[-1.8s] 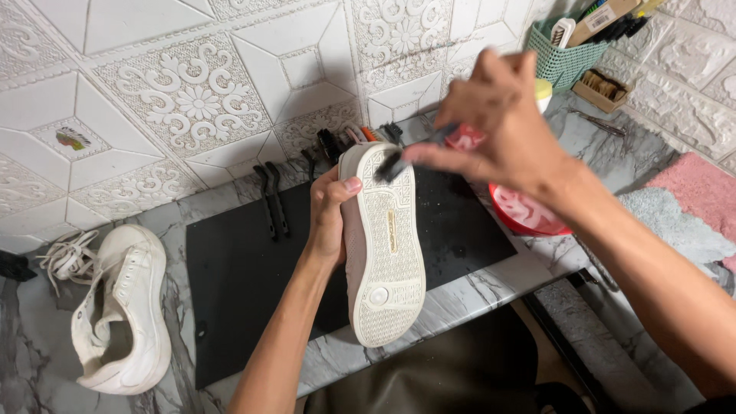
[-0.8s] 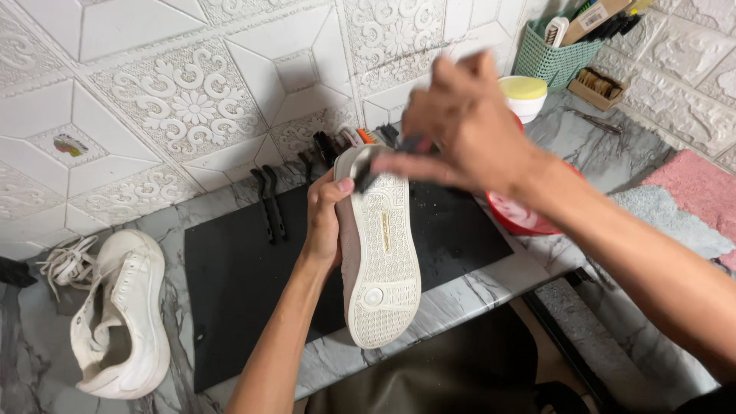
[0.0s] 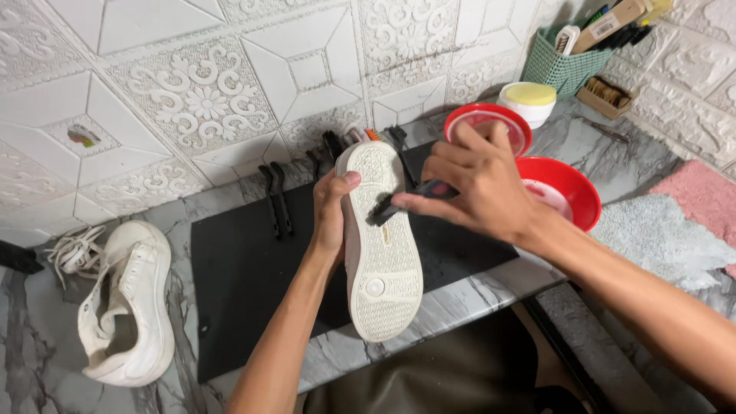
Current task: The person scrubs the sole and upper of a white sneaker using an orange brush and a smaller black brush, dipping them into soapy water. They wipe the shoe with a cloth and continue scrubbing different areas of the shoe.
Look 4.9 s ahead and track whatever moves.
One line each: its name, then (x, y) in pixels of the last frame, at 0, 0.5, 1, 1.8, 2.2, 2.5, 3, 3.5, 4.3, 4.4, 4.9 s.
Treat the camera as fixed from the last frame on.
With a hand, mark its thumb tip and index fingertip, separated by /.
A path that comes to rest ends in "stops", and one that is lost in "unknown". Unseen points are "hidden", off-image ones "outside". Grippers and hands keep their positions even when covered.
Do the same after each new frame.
small black brush: (423, 191) (420, 201) (410, 181) (433, 140) (429, 137) (417, 140) (553, 141) (585, 180) (423, 130) (423, 163) (421, 134)
left hand: (358, 184)/(372, 173) (357, 182)/(375, 171) (345, 175)/(372, 173) (338, 177)/(369, 177) (344, 176)/(369, 162) (340, 177)/(366, 181) (359, 188)/(376, 171) (354, 183)/(375, 168) stops
right hand: (411, 199)/(442, 182) (406, 208)/(437, 194) (390, 186)/(422, 176) (409, 148)/(442, 154) (399, 147)/(428, 152) (388, 167)/(420, 168) (566, 149)/(568, 129) (599, 195)/(586, 180) (401, 175)/(408, 152) (399, 204)/(402, 182) (398, 182)/(399, 156)

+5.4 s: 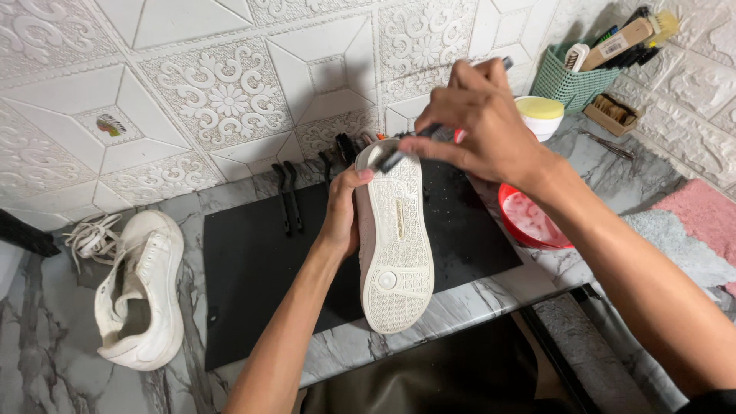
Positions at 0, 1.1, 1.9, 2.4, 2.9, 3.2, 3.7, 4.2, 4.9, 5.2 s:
small black brush: (430, 130) (425, 174) (443, 154) (543, 89) (538, 144) (575, 200) (592, 185) (455, 152) (458, 146) (457, 144)
left hand: (370, 181)/(383, 181) (367, 180)/(383, 180) (366, 183)/(391, 157) (364, 184)/(388, 167) (364, 185)/(388, 162) (364, 185)/(384, 176) (366, 187)/(387, 176) (367, 189)/(388, 169) (368, 187)/(395, 159) (365, 186)/(386, 163)
right hand: (406, 185)/(402, 157) (401, 196)/(397, 171) (425, 184)/(433, 165) (528, 102)/(550, 83) (538, 154)/(533, 139) (577, 204)/(570, 193) (608, 201)/(587, 187) (441, 205)/(441, 189) (438, 168)/(441, 160) (428, 195)/(426, 186)

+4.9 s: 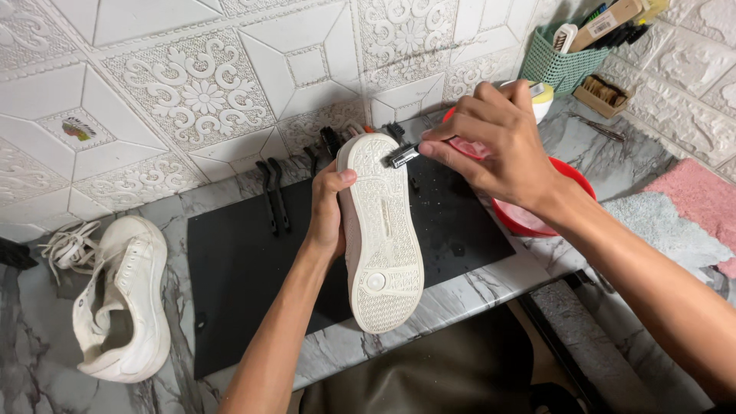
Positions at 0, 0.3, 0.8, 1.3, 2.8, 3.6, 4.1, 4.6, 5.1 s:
small black brush: (444, 136) (443, 134) (422, 158) (421, 201) (424, 268) (404, 285) (425, 186) (411, 184) (410, 163)
left hand: (354, 182)/(381, 152) (351, 181)/(372, 157) (353, 182)/(372, 161) (356, 170)/(370, 162) (354, 167)/(360, 169) (349, 171)/(357, 167) (357, 165)/(363, 165) (358, 171)/(372, 160) (349, 182)/(365, 168)
right hand: (425, 160)/(428, 151) (415, 189)/(413, 179) (401, 207)/(415, 198) (403, 232)/(411, 226) (396, 274)/(402, 280) (380, 298)/(390, 301) (401, 233)/(413, 228) (406, 206)/(431, 208) (386, 181)/(400, 175)

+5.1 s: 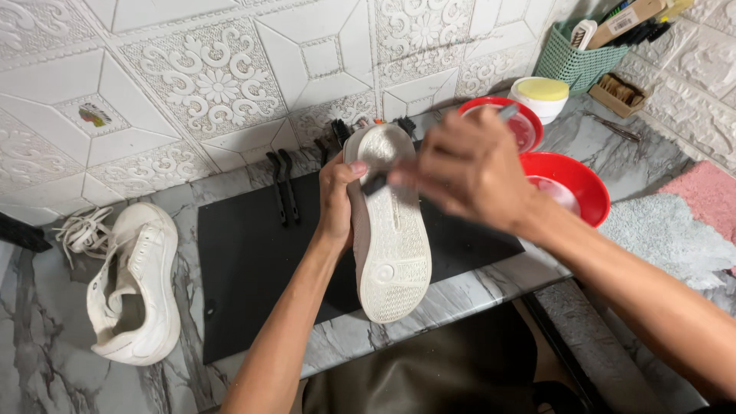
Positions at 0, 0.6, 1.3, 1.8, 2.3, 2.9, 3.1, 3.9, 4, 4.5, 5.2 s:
small black brush: (423, 159) (430, 117) (435, 137) (431, 213) (445, 244) (429, 183) (421, 179) (427, 195) (427, 204) (426, 119) (434, 163)
left hand: (361, 177)/(377, 163) (342, 173)/(361, 169) (349, 171)/(377, 147) (369, 165)/(374, 163) (371, 166)/(381, 159) (372, 171)/(381, 163) (364, 180)/(382, 147) (359, 172)/(365, 175) (357, 172)/(371, 169) (355, 167)/(372, 144) (349, 173)/(370, 152)
right hand: (399, 176)/(413, 171) (391, 147)/(405, 148) (413, 165)/(429, 160) (412, 234)/(430, 229) (425, 258)/(434, 254) (409, 196)/(435, 191) (401, 191)/(414, 183) (399, 227)/(420, 216) (401, 224)/(416, 213) (438, 139)/(438, 133) (638, 199)/(646, 181)

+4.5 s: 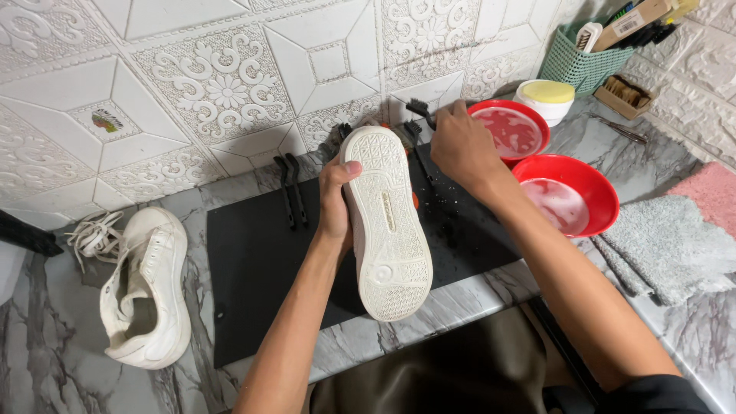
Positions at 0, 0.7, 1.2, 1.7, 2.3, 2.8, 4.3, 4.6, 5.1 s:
white sneaker: (388, 223) (385, 224) (388, 226) (395, 228) (382, 225) (388, 237) (377, 206) (365, 196) (454, 211)
small black brush: (432, 122) (441, 165) stops
light grey cloth: (667, 246) (667, 246) (698, 243) (486, 127) (437, 269) (389, 188) hidden (691, 253) (691, 253)
left hand: (364, 169)/(380, 146) (358, 175)/(378, 154) (360, 175)/(381, 153) (361, 177)/(384, 172) (354, 168)/(370, 159) (332, 178)/(361, 192) (315, 166)/(349, 152) (302, 187)/(316, 164) (455, 317)/(441, 270)
right hand: (444, 142)/(444, 135) (646, 201)/(654, 183) (688, 267)/(707, 288) (461, 188)/(458, 128) (446, 274)/(456, 294) (389, 257)/(372, 231) unknown

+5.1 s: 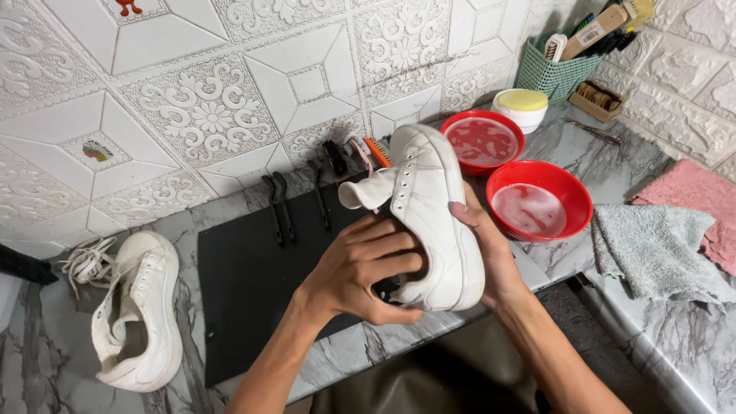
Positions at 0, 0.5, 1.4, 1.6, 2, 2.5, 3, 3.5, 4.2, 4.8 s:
white sneaker: (428, 219) (405, 208) (349, 190) (352, 192) (354, 198) (368, 210) (365, 211) (370, 212) (394, 244) (391, 250)
orange brush: (378, 154) (378, 154) (389, 198) (398, 207) (454, 110) (509, 144) (570, 189) (584, 174) (461, 188) (454, 197)
left hand: (430, 321)/(415, 276) (424, 247)/(426, 216) (350, 230)/(352, 204) (355, 232)/(353, 199) (368, 233)/(360, 184) (376, 239)/(367, 188) (371, 232)/(375, 193) (379, 239)/(382, 237) (407, 270)/(409, 268) (405, 267)/(416, 224)
right hand: (461, 205)/(440, 183) (424, 238)/(442, 173) (393, 189)/(408, 196) (392, 185)/(406, 195) (485, 120)/(491, 118) (523, 143)/(537, 140) (593, 195)/(611, 190) (612, 190)/(609, 175) (461, 148)/(488, 174) (454, 155)/(481, 177)

